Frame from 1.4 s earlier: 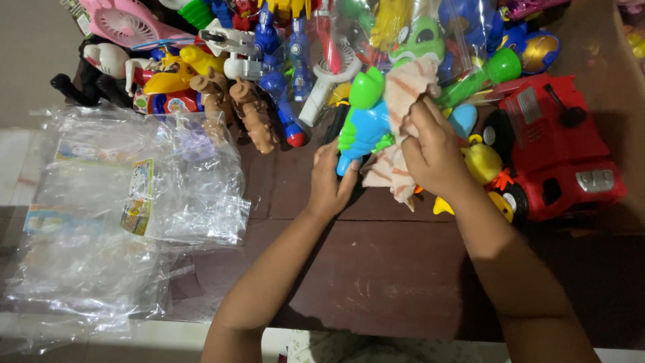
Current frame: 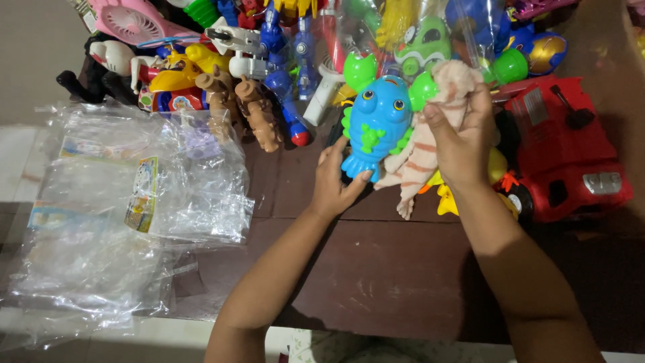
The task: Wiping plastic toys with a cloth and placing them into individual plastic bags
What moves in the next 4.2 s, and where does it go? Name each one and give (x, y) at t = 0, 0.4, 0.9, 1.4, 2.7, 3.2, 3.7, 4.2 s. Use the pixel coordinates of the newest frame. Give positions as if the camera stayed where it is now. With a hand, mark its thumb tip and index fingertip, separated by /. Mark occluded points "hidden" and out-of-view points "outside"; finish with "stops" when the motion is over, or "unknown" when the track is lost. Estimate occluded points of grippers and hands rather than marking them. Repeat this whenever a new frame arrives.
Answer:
blue and green toy lobster: (377, 117) (377, 119) (384, 120) (377, 117) (377, 119) (358, 109) stops
cream cloth with orange stripes: (428, 131) (429, 131) (432, 136) (433, 129) (423, 133) (396, 153) (394, 156) (387, 159)
left hand: (369, 172)/(348, 136) (364, 172)/(349, 137) (368, 174)/(352, 139) (365, 168)/(347, 136) (365, 170)/(344, 136) (356, 163)/(335, 133) stops
right hand: (425, 105)/(454, 78) (419, 110)/(454, 77) (451, 101)/(482, 79) (470, 102)/(472, 75) (423, 124)/(466, 76) (392, 143)/(393, 138) (385, 150)/(389, 153) (381, 163)/(374, 142)

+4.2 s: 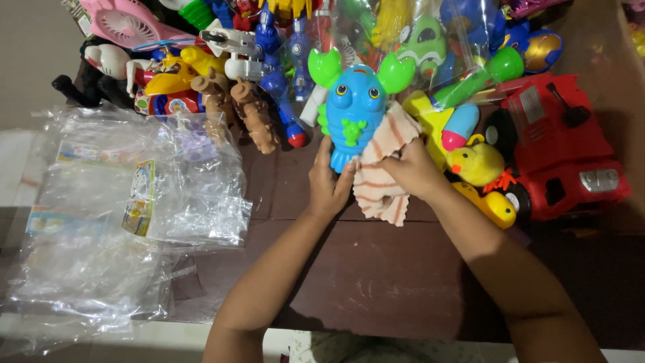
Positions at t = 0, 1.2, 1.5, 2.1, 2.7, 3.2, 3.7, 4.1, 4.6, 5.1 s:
blue and green toy lobster: (356, 109) (352, 107) (340, 102) (388, 137) (364, 113) (362, 109) (349, 94) (379, 114) (379, 116) (320, 116)
cream cloth with orange stripes: (385, 159) (381, 163) (424, 122) (435, 133) (398, 139) (382, 139) (348, 167) (423, 146) (413, 153) (377, 161)
left hand: (354, 166)/(332, 135) (350, 164)/(324, 136) (340, 153)/(313, 131) (360, 160)/(354, 138) (350, 155)/(332, 136) (355, 160)/(337, 139) (337, 155)/(317, 141) (357, 164)/(334, 147) (351, 164)/(342, 147) (339, 162)/(318, 146)
right hand: (379, 164)/(371, 143) (389, 160)/(378, 137) (434, 136)/(446, 104) (426, 135)/(435, 113) (385, 140)/(381, 126) (361, 165)/(364, 129) (330, 200)/(329, 155) (426, 141)/(414, 137) (448, 109)/(436, 111) (380, 160)/(377, 157)

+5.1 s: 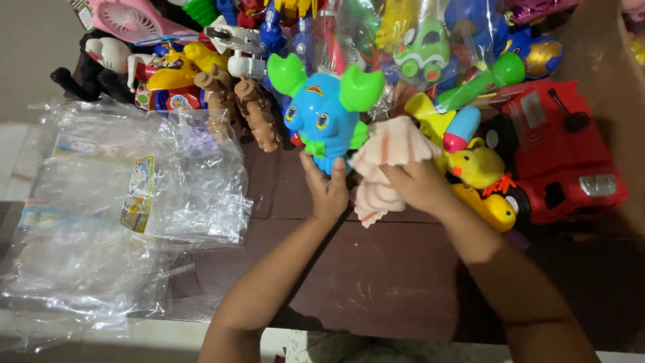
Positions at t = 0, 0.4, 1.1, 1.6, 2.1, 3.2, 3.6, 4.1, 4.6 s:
blue and green toy lobster: (324, 115) (326, 109) (362, 118) (483, 19) (505, 10) outside outside (435, 95) (486, 84)
cream cloth with orange stripes: (385, 161) (396, 178) (388, 195) stops
clear plastic bag: (398, 42) (398, 42) (398, 42) (398, 42) (398, 42) (437, 33) (420, 20) (415, 16) (419, 34)
left hand: (342, 162)/(322, 145) (344, 157)/(331, 144) (379, 171)/(371, 151) (395, 169)/(392, 145) (398, 164)/(397, 154) (380, 26)/outside outside (255, 45)/(334, 50) (355, 100)/(360, 92)
right hand: (384, 161)/(380, 158) (430, 144)/(446, 140) (376, 164)/(380, 137) (443, 60)/(453, 70) (464, 64)/(464, 58) outside outside (448, 128)/(458, 87) (509, 132)/(523, 90)

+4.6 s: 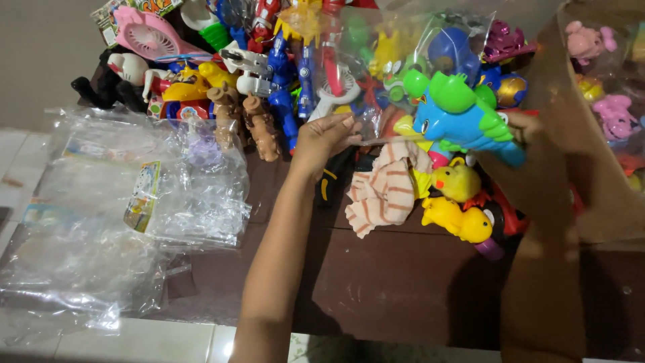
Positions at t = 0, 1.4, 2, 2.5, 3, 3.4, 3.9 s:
blue and green toy lobster: (459, 116) (425, 165) (427, 158) (421, 174) (416, 163) (426, 142) (446, 125)
clear plastic bag: (403, 73) (374, 67) (371, 68) (392, 74) (387, 73) (372, 75) (368, 69)
left hand: (347, 125)/(352, 118) (355, 117)/(360, 131) (355, 116)/(354, 152) (366, 125)/(370, 151) (362, 124)/(302, 91) (357, 176)/(341, 100) (354, 147)/(352, 139)
right hand: (478, 157)/(488, 122) (464, 198)/(457, 181) (467, 194)/(456, 167) (461, 198)/(448, 186) (453, 189)/(446, 181) (458, 172)/(453, 157) (470, 159)/(466, 148)

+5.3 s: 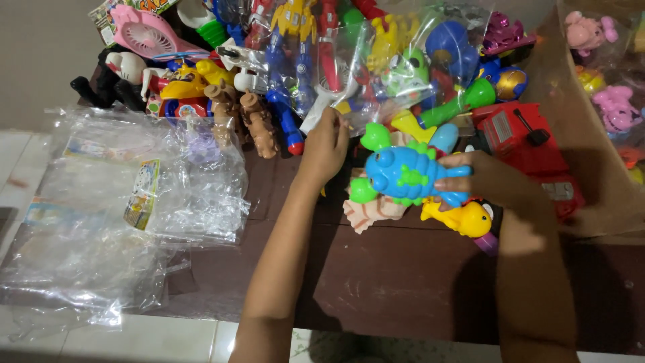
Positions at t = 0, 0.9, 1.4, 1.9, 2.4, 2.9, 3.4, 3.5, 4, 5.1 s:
blue and green toy lobster: (405, 171) (394, 162) (396, 144) (394, 136) (393, 107) (396, 108) (395, 103) (390, 101) (383, 96) (375, 93)
clear plastic bag: (348, 66) (337, 73) (338, 62) (342, 65) (387, 77) (393, 80) (386, 79) (377, 76) (373, 71) (391, 79)
left hand: (346, 126)/(340, 124) (343, 131)/(342, 127) (354, 139)/(367, 97) (360, 141)/(375, 98) (395, 145)/(419, 114) (343, 107)/(264, 83) (361, 112)/(341, 88) (356, 110)/(338, 92) (364, 115)/(340, 97) (440, 171)/(455, 137)
right hand: (443, 191)/(432, 180) (423, 171)/(419, 162) (423, 159)/(419, 151) (405, 167)/(415, 151) (412, 146)/(446, 103) (414, 145)/(426, 112) (421, 132)/(426, 133) (409, 143)/(440, 122) (400, 150)/(411, 120) (400, 160)/(403, 144)

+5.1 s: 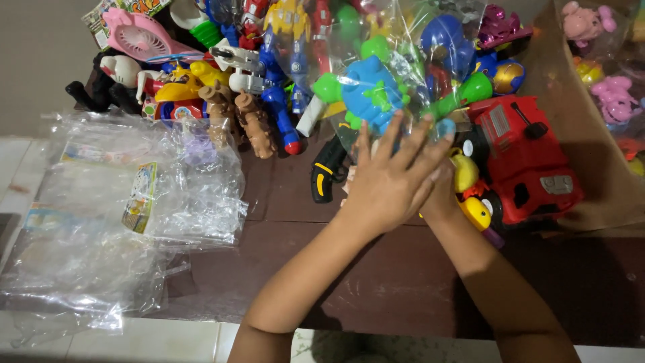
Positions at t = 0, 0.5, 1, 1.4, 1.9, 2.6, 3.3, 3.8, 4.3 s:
blue and green toy lobster: (373, 93) (383, 75) (369, 56) (342, 72) (353, 51) (358, 67) (339, 82) (323, 73) (324, 90)
clear plastic bag: (388, 79) (393, 93) (406, 108) (362, 86) (394, 70) (388, 90) (374, 95) (374, 54) (339, 63)
left hand: (439, 172)/(453, 137) (352, 107)/(267, 77) (379, 167)/(373, 162) (313, 88)/(268, 91) (323, 103)/(308, 69) (340, 108)/(342, 85) (333, 106)/(325, 109) (308, 105)/(298, 95) (283, 96)/(269, 99)
right hand: (399, 161)/(402, 144) (387, 139)/(405, 115) (375, 116)/(394, 90) (363, 137)/(374, 111) (403, 97)/(396, 93) (384, 94)/(383, 87) (393, 120)/(384, 60) (396, 66)/outside (416, 17)/(421, 9)

